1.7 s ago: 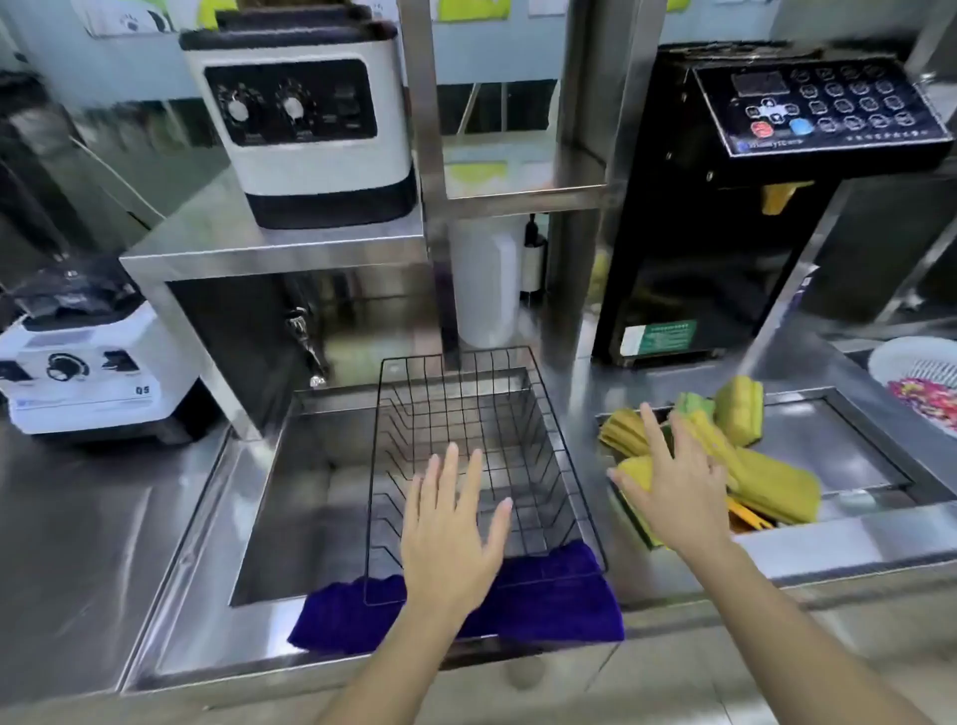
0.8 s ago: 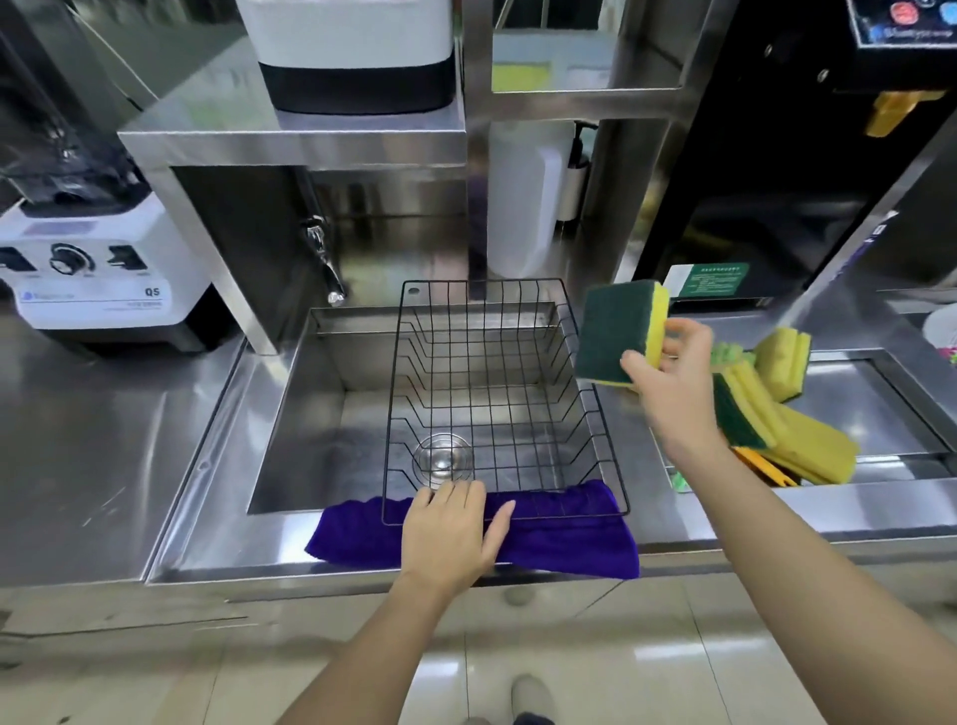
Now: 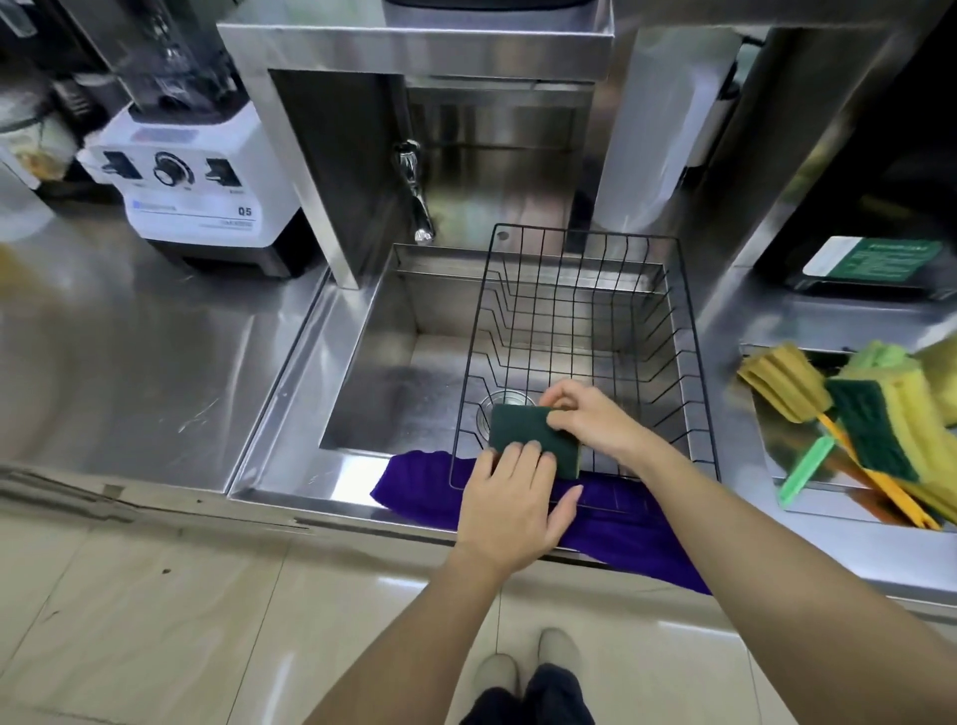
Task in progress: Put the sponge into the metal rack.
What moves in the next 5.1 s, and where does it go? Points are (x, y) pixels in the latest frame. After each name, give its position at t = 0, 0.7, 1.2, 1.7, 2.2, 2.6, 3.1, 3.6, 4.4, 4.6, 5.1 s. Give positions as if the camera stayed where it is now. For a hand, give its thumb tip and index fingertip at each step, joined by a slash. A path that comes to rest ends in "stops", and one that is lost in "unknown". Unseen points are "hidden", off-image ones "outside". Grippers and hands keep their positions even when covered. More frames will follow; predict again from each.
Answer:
green and yellow sponge: (888, 423) (888, 423) (874, 399) (730, 287) (558, 354) (535, 383) stops
green and yellow sponge: (938, 481) (938, 481) (938, 481) (938, 481) (938, 481) (938, 481) (938, 481) (938, 481) (924, 480) (917, 377) (711, 296)
left hand: (570, 478)/(539, 459) (666, 492)/(619, 489) (670, 493)/(621, 493) (612, 479)/(565, 485) (593, 474)/(551, 475) (591, 473)/(550, 478) (593, 476)/(552, 476) (729, 523)/(672, 505) (722, 518)/(668, 505) (721, 520)/(667, 503) (598, 465)/(550, 466)
right hand: (544, 419)/(532, 410) (725, 361)/(728, 324) (866, 404)/(916, 371) (744, 288)/(767, 283) (575, 365)/(595, 318) (554, 391)/(544, 368) (605, 367)/(611, 326) (887, 445)/(917, 401) (917, 491)/(941, 450) (883, 403)/outside (696, 322)/(742, 269)

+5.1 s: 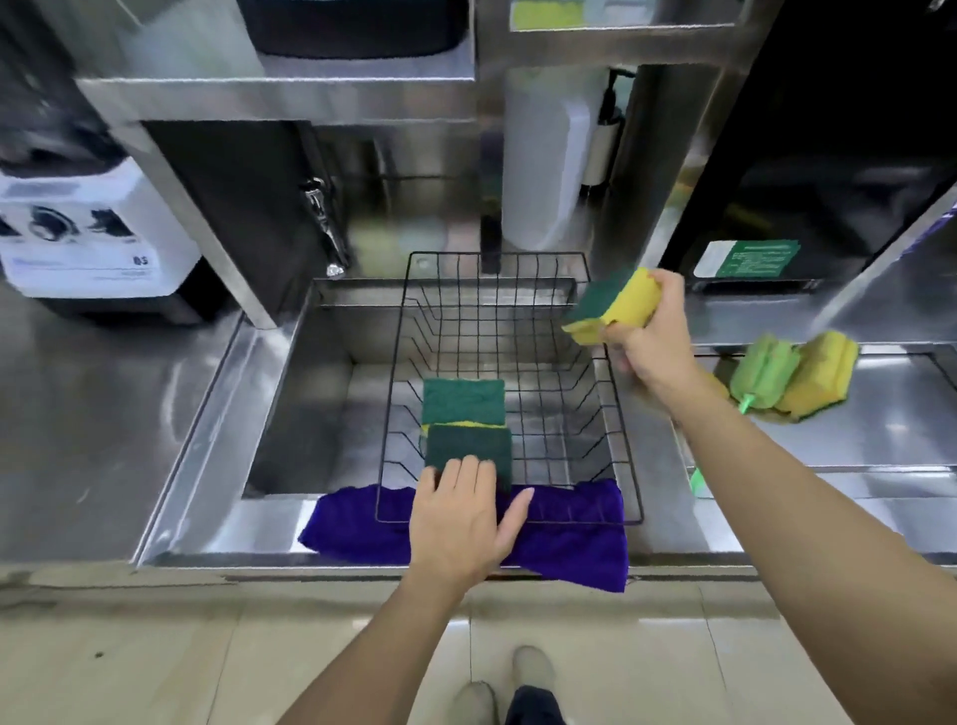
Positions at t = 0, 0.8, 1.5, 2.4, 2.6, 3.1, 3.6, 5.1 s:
green and yellow sponge: (613, 305) (465, 341) (464, 355) stops
green and yellow sponge: (818, 374) (818, 374) (818, 374) (827, 366) (831, 367) (792, 269) (586, 303) (465, 313)
left hand: (521, 479)/(479, 486) (520, 481)/(484, 485) (517, 480)/(482, 488) (620, 505)/(574, 502) (619, 502)/(573, 501) (618, 500)/(571, 500) (530, 476)/(491, 490) (531, 476)/(499, 490)
right hand: (598, 331)/(631, 279) (472, 341)/(492, 328) (506, 340)/(527, 327) (798, 374)/(842, 403) (831, 372)/(848, 395) (784, 325)/(820, 285) (602, 320)/(621, 297) (498, 309)/(508, 305)

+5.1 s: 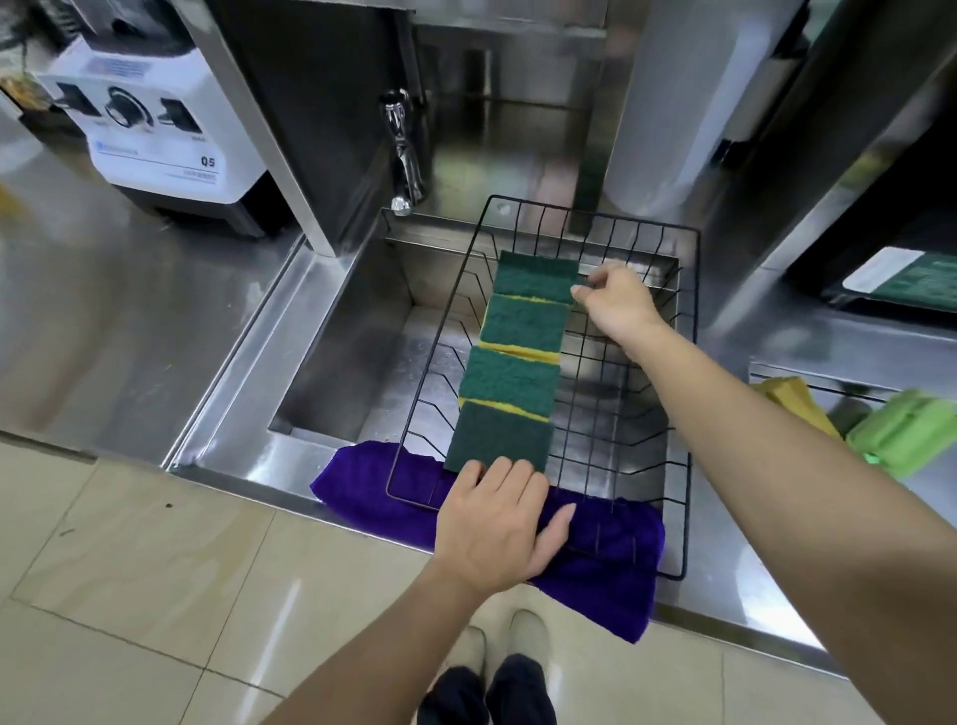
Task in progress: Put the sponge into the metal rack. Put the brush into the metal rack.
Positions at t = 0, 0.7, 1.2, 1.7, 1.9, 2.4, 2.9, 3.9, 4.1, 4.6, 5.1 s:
yellow sponge brush with orange handle: (799, 407) (818, 460) (916, 397) (674, 328) (629, 362) (580, 387) stops
green sponge brush: (894, 441) (894, 441) (894, 441) (894, 441) (894, 441) (894, 441) (894, 441) (892, 477) (922, 434) (681, 331) (634, 382)
left hand: (564, 489)/(525, 492) (630, 526)/(580, 512) (625, 528)/(574, 514) (566, 491)/(519, 493) (566, 491)/(521, 492) (565, 491)/(523, 493) (566, 492)/(527, 494) (658, 567)/(614, 531) (660, 564)/(611, 528) (616, 504)/(563, 491) (618, 509)/(563, 495)
right hand: (574, 282)/(588, 278) (751, 431)/(829, 382) (865, 364)/(918, 357) (666, 299)/(687, 315) (626, 323)/(631, 353) (564, 355)/(579, 388) (620, 315)/(642, 325) (829, 489)/(902, 466) (875, 433)/outside (639, 358)/(674, 303) (628, 425)/(640, 368)

